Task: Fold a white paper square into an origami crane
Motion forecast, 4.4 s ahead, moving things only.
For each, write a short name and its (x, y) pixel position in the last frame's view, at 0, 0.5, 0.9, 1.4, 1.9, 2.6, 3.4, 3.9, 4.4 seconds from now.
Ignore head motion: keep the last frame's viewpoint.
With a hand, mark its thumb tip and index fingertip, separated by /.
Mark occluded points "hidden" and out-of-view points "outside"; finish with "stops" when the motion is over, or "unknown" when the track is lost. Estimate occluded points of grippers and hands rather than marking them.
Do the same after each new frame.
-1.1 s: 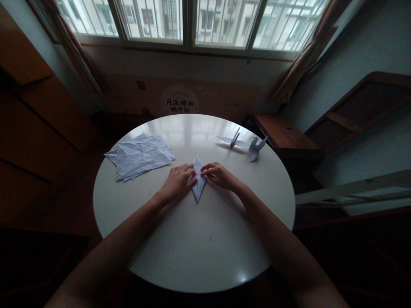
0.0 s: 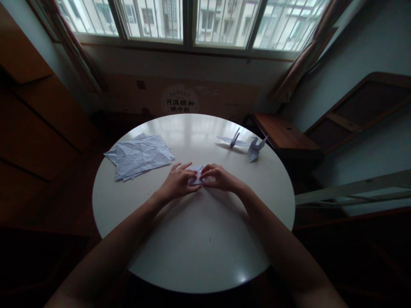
left hand: (198, 187)/(199, 181) (195, 180)/(197, 182) (197, 180)/(198, 182) (195, 180)/(201, 182) (193, 181)/(197, 182) (197, 181)/(203, 178) (192, 180)/(197, 182) (193, 179)/(196, 182) unknown
right hand: (202, 185)/(199, 181) (202, 182)/(199, 180) (200, 179)/(200, 181) (201, 177)/(199, 177) (203, 182)/(201, 183) (207, 177)/(201, 170) (205, 178)/(201, 175) (204, 177)/(201, 176) (203, 184)/(201, 175)

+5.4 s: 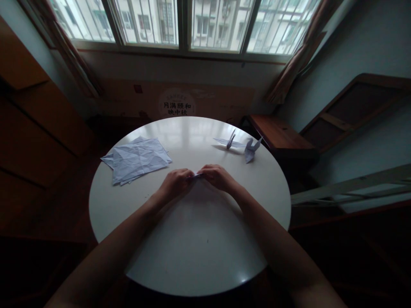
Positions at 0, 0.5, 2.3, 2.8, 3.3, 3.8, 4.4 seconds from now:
left hand: (192, 180)/(194, 179) (194, 180)/(192, 183) (176, 277)/(185, 300) unknown
right hand: (201, 176)/(196, 176) (201, 182)/(205, 184) (201, 175)/(196, 172) stops

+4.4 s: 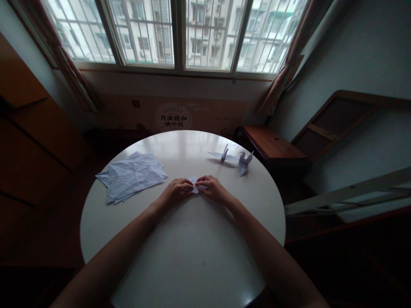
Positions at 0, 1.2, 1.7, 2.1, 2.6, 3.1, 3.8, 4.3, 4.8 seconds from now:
left hand: (193, 192)/(194, 191) (191, 190)/(191, 192) (191, 190)/(191, 191) (188, 188)/(188, 190) (190, 189)/(191, 189) (188, 190)/(197, 189) (185, 190)/(197, 190) (192, 196)/(197, 191) (191, 191)/(193, 187)
right hand: (198, 189)/(193, 186) (196, 191)/(194, 190) (195, 190)/(194, 190) (198, 188)/(198, 189) (197, 187)/(197, 188) (199, 187)/(198, 187) (206, 188)/(205, 183) (201, 189)/(196, 187) (198, 189)/(194, 189)

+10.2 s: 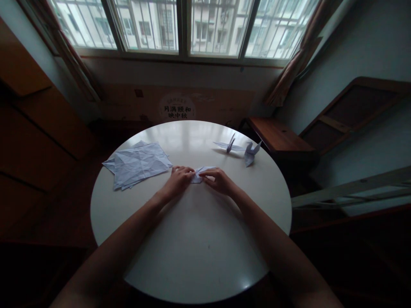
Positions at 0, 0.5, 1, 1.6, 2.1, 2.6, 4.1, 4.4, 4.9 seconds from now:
left hand: (192, 178)/(198, 176) (198, 188)/(201, 184) (199, 185)/(198, 184) (196, 179)/(199, 181) (195, 181)/(201, 181) (191, 179)/(199, 177) (195, 180)/(196, 176) (194, 179)/(198, 175) (195, 179)/(197, 179)
right hand: (202, 179)/(197, 177) (202, 180)/(199, 181) (201, 184)/(199, 182) (202, 180)/(199, 179) (201, 181)/(199, 180) (201, 181)/(198, 177) (207, 175)/(207, 175) stops

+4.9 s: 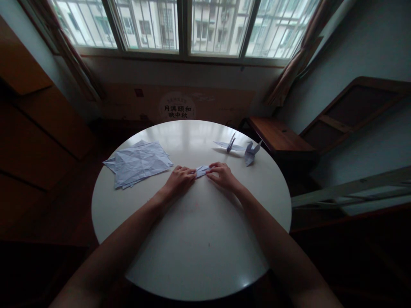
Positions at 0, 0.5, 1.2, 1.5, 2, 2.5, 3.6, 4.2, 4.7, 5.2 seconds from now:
left hand: (195, 178)/(197, 178) (194, 178)/(193, 179) (189, 174)/(191, 175) (189, 175)/(193, 176) (190, 177)/(194, 177) (190, 172)/(193, 171) (199, 169)/(191, 171) (199, 169)/(197, 170) stops
right hand: (207, 175)/(206, 173) (206, 176)/(203, 174) (207, 172)/(203, 171) (207, 172)/(203, 171) (207, 172)/(202, 172) (205, 173)/(201, 174) (201, 168)/(208, 164) (201, 168)/(201, 169) stops

